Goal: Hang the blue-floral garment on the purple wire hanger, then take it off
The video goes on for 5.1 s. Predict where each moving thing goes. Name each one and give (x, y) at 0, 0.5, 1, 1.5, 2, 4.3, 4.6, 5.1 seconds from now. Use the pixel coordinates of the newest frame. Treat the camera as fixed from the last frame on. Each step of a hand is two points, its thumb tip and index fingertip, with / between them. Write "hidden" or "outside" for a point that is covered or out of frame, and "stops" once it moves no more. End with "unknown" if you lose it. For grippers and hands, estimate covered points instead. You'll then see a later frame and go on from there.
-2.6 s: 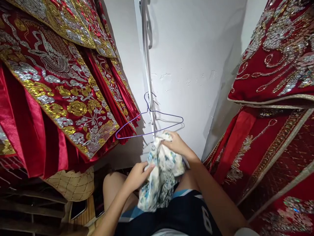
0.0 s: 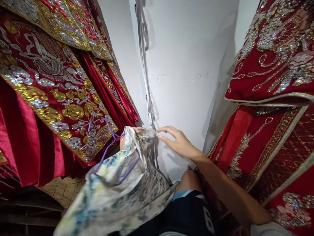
blue-floral garment: hidden (153, 151) (156, 154) (146, 151) (141, 155) (157, 151) (165, 150) (170, 175)
purple wire hanger: hidden (156, 109) (151, 120) stops
right hand: (160, 140)/(157, 136) (191, 121)/(189, 125) (191, 127)/(187, 128) (155, 155)/(157, 164) (156, 159)/(159, 165) (160, 161)/(162, 167) (163, 164)/(166, 171) (169, 172)/(169, 168)

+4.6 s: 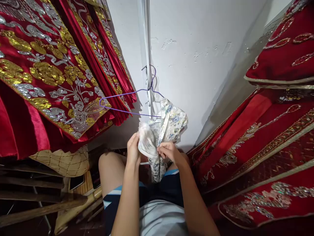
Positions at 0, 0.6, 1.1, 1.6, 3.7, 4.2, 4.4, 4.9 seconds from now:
blue-floral garment: (162, 132) (164, 157) (145, 148) (147, 136) hidden hidden hidden (139, 132)
purple wire hanger: (142, 102) (142, 102) (142, 102) (142, 102) hidden hidden hidden (149, 99)
left hand: (142, 133)/(142, 135) (162, 142)/(167, 143) (127, 147)/(123, 151) (124, 113)/(123, 123) unknown
right hand: (158, 146)/(161, 153) (163, 154)/(164, 150) (159, 118)/(154, 115) (174, 118)/(177, 121) (172, 163)/(155, 154) (170, 150)/(158, 151) (172, 143)/(165, 147) (149, 153)/(151, 161)

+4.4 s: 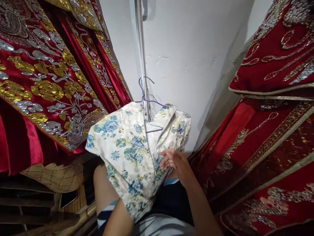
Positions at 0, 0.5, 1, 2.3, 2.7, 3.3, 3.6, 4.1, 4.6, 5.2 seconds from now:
blue-floral garment: hidden (136, 142) (141, 144) (142, 145) (146, 140) (156, 159) (154, 171) (145, 157) (146, 152) (142, 157)
right hand: (168, 152)/(161, 156) (146, 163)/(149, 171) (152, 157)/(153, 164) (145, 117)/(147, 121) (144, 150)/(145, 154) (160, 147)/(153, 151) (151, 164)/(150, 155) (156, 124)/(153, 120) (159, 127)/(160, 126) (152, 132)/(154, 132)

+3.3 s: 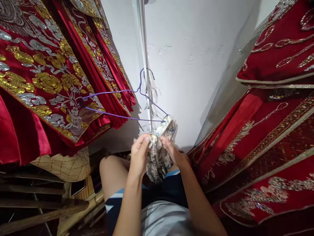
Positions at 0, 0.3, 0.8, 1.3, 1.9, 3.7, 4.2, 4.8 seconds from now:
blue-floral garment: (159, 151) (157, 162) (148, 149) (148, 145) (145, 149) (152, 131) (102, 176) (146, 132)
purple wire hanger: (133, 105) (133, 105) (133, 105) (149, 108) (149, 108) (130, 89) (114, 132) (145, 90)
left hand: (147, 136)/(150, 140) (154, 147)/(154, 134) (129, 155)/(126, 162) (120, 113)/(123, 120) (133, 104)/(130, 107) (118, 103)/(118, 105) (138, 117)/(135, 121) (106, 133)/(120, 126)
right hand: (163, 140)/(156, 143) (154, 155)/(153, 147) (159, 117)/(155, 113) (162, 120)/(162, 119) (155, 125)/(157, 125) (192, 87)/(178, 89) (159, 127)/(158, 128) (183, 99)/(181, 104)

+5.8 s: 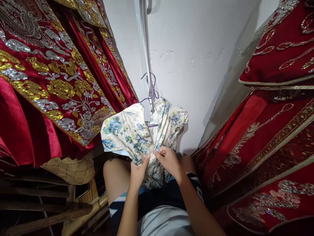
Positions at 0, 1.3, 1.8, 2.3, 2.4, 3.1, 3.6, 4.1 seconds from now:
blue-floral garment: (146, 138) (152, 137) (151, 140) (160, 136) (162, 139) (165, 160) (149, 151) (152, 148)
purple wire hanger: (151, 106) (151, 106) (151, 106) (151, 106) (151, 106) (151, 106) (151, 106) (160, 108)
left hand: (150, 156)/(148, 153) (153, 155)/(155, 157) (147, 107)/(149, 108) unknown
right hand: (154, 151)/(161, 158) (154, 109)/(153, 113) (154, 119)/(155, 124) (158, 142)/(158, 147) (164, 143)/(166, 148) (160, 147)/(157, 144) (164, 120)/(168, 123) (168, 122)/(172, 126)

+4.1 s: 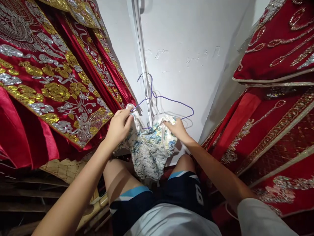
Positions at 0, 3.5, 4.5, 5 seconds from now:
blue-floral garment: (150, 147) (150, 141) hidden hidden
purple wire hanger: (156, 108) (148, 98) hidden hidden
left hand: (131, 117)/(133, 118) (127, 111)/(128, 108) unknown
right hand: (165, 122)/(169, 125) (181, 107)/(182, 104) (167, 160)/(157, 163) (175, 147)/(167, 153)

